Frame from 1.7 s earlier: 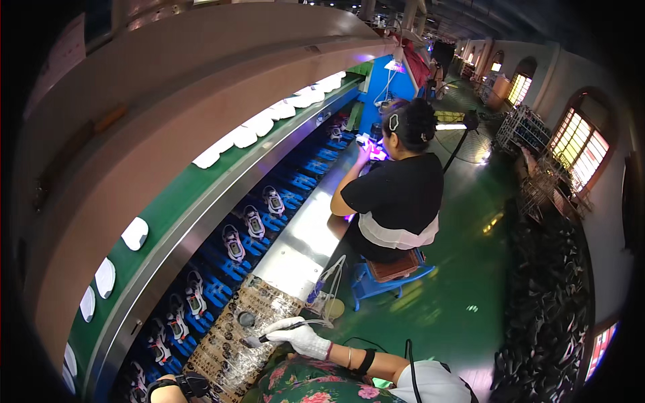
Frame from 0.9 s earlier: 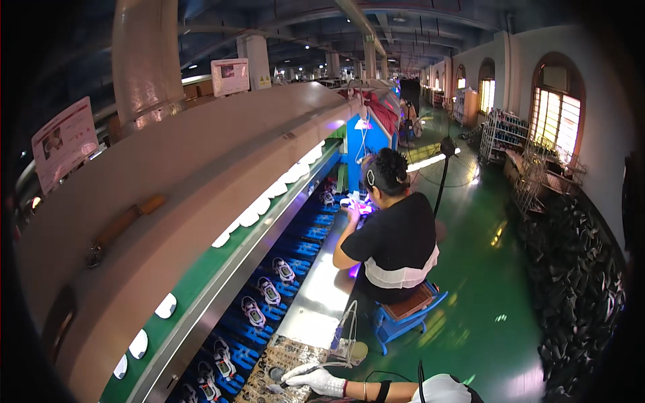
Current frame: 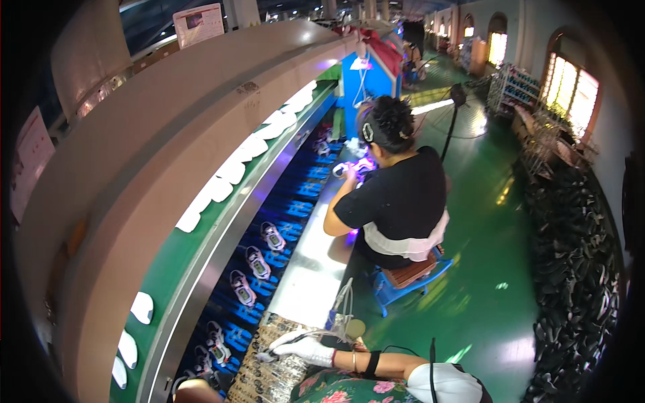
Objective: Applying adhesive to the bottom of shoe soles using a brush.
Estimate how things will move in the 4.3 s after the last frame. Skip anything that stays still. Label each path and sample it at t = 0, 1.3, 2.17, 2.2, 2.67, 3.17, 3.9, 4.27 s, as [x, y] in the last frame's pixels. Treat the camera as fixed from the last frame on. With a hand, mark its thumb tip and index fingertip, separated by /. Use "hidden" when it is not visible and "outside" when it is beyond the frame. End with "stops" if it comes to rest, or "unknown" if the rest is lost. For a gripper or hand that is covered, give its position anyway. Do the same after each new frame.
adhesive brush with black handle: [277, 352] [297, 285] [296, 282] [295, 282] [297, 281] [298, 281] [303, 275] [300, 279]
white shoe sole: hidden [291, 110] [291, 110] [291, 110] [287, 117] [301, 121] [294, 115] [289, 115]
left hand: outside [288, 124]/[267, 113] [287, 143]/[280, 122] [287, 142]/[280, 121] [287, 138]/[279, 130] [291, 142]/[288, 137] [299, 128]/[290, 120] [299, 129]/[291, 124]
right hand: [276, 351]/[273, 347] [298, 285]/[294, 284] [299, 284]/[295, 283] [299, 284]/[295, 283] [300, 283]/[296, 283] [301, 281]/[298, 281] [307, 276]/[304, 274] [305, 279]/[301, 277]

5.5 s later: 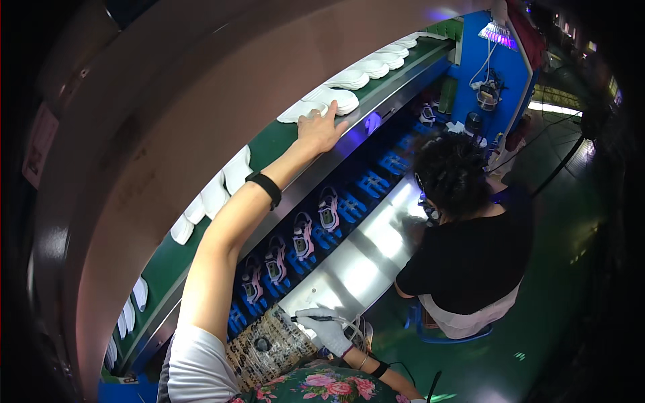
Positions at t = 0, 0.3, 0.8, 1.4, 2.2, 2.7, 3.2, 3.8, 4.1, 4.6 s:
adhesive brush with black handle: [298, 318] [305, 311] [303, 310] [291, 330] [282, 340] [267, 347] [235, 348] [203, 357] [206, 372] [205, 363]
white shoe sole: [181, 230] [181, 230] [185, 230] [189, 231] [225, 185] [172, 324] [229, 367] [215, 368] [221, 365] [218, 360]
white shoe sole: [333, 100] [365, 73] hidden hidden hidden hidden hidden hidden hidden hidden
left hand: [344, 125]/[335, 102] [374, 93]/[358, 80] [354, 81]/[339, 55] [211, 232]/[190, 211] [241, 187]/[231, 180] [183, 329]/[188, 304] [217, 357]/[240, 350] [208, 357]/[220, 346] [207, 358]/[229, 342] [202, 352]/[225, 337]
right hand: [302, 321]/[300, 316] [307, 316]/[305, 310] [305, 309]/[303, 304] [294, 330]/[290, 325] [285, 340]/[282, 335] [271, 346]/[269, 340] [241, 349]/[236, 340] [218, 371]/[207, 365] [219, 382]/[209, 378] [221, 379]/[210, 375]

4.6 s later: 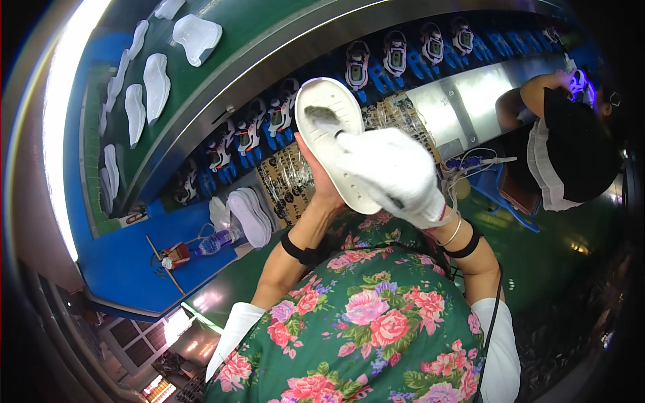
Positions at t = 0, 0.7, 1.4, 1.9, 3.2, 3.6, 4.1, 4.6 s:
adhesive brush with black handle: [342, 135] [333, 186] [335, 207] [352, 175] [366, 95] [367, 112] [376, 129] [371, 153]
white shoe sole: [338, 144] [314, 138] [310, 126] [346, 119] hidden [347, 123] [333, 98] [336, 95]
left hand: [289, 137]/[341, 113] [270, 135]/[342, 126] [258, 113]/[329, 101] [304, 83]/[372, 100] unknown
right hand: [363, 175]/[349, 161] [353, 215]/[340, 210] [357, 224]/[346, 219] [370, 199]/[362, 195] [389, 145]/[376, 120] [387, 153]/[379, 140] [392, 154]/[391, 136] [382, 182]/[378, 172]

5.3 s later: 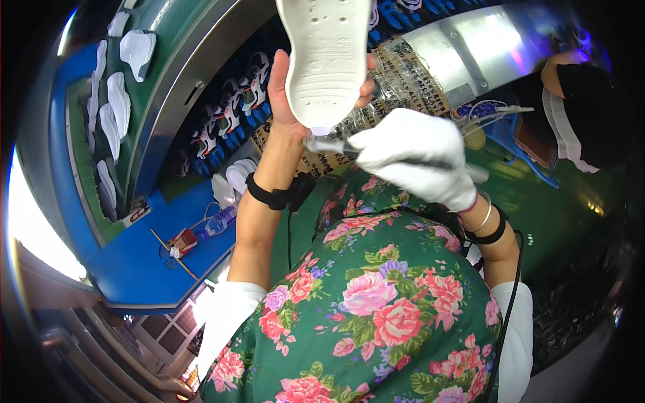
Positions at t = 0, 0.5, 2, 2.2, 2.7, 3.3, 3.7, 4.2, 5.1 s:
adhesive brush with black handle: [350, 148] [362, 133] [401, 102] [440, 28] [372, 109] [430, 97] [417, 94] [442, 86] [453, 60]
white shoe sole: [326, 52] [368, 57] [370, 55] [378, 80] [353, 41] outside outside outside outside
left hand: [266, 50]/[355, 36] [307, 40]/[379, 43] [322, 49]/[375, 42] [341, 69]/[396, 73] [309, 36]/[377, 30] [170, 27]/outside [185, 2]/outside outside [287, 13]/outside
right hand: [380, 168]/[370, 158] [391, 166]/[377, 160] [420, 114]/[416, 96] [449, 43]/[445, 26] [390, 137]/[379, 126] [450, 106]/[443, 88] [433, 97]/[428, 85] [454, 89]/[449, 79] [466, 68]/[462, 56]

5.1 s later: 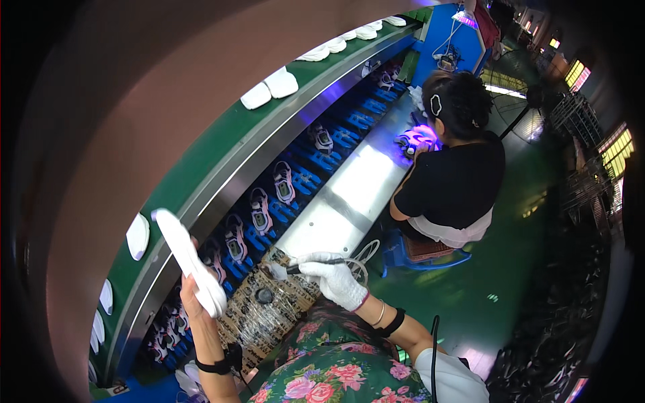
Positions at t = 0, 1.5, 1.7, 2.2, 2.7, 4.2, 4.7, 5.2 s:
adhesive brush with black handle: [294, 269] [225, 309] [229, 331] [234, 321] [244, 340] [262, 268] [250, 297] [240, 313]
white shoe sole: [190, 262] [234, 306] [226, 309] [217, 299] [211, 299] [171, 231] [250, 296] [252, 301]
left hand: [191, 276]/[194, 247] [195, 310]/[228, 282] [194, 310]/[231, 292] [185, 306]/[226, 283] [179, 302]/[216, 283] [147, 239]/[158, 209] [224, 303]/[255, 282] [236, 307]/[261, 285]
right hand: [305, 269]/[300, 262] [243, 323]/[235, 318] [249, 340]/[237, 335] [255, 336]/[241, 334] [260, 344]/[254, 341] [280, 264]/[274, 256] [270, 305]/[259, 295] [266, 330]/[249, 325]

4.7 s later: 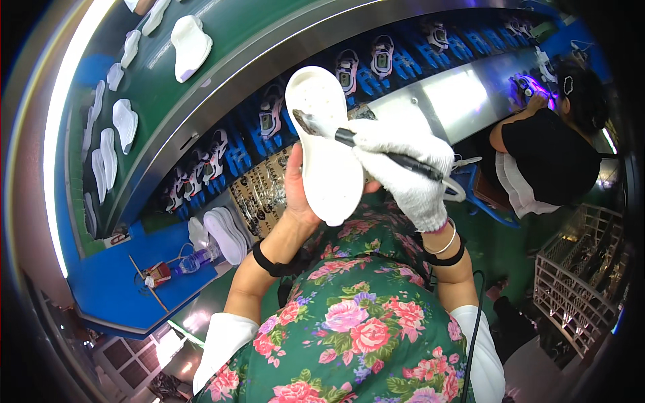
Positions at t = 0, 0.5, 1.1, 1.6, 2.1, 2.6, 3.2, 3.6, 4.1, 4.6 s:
adhesive brush with black handle: [345, 136] [318, 156] [323, 156] [339, 146] [332, 174] [356, 160] [339, 193] [373, 172] [360, 127] [390, 134]
white shoe sole: [326, 144] [322, 152] [306, 125] [293, 112] [306, 100] [334, 119] [345, 116] [344, 100] [343, 116] [241, 11]
left hand: [285, 144]/[339, 128] [299, 153]/[341, 137] [281, 130]/[331, 107] [261, 118]/[317, 94] [265, 106]/[330, 91] [281, 101]/[355, 101] [298, 94]/[368, 96] [298, 87]/[364, 84] [307, 113]/[349, 107] [209, 39]/[257, 9]
right hand: [366, 158]/[360, 137] [343, 191]/[327, 176] [344, 186]/[333, 170] [355, 170]/[350, 161] [353, 193]/[349, 185] [373, 183]/[368, 174] [358, 212]/[354, 205] [384, 180]/[384, 165] [382, 152]/[373, 141] [403, 141]/[402, 130]

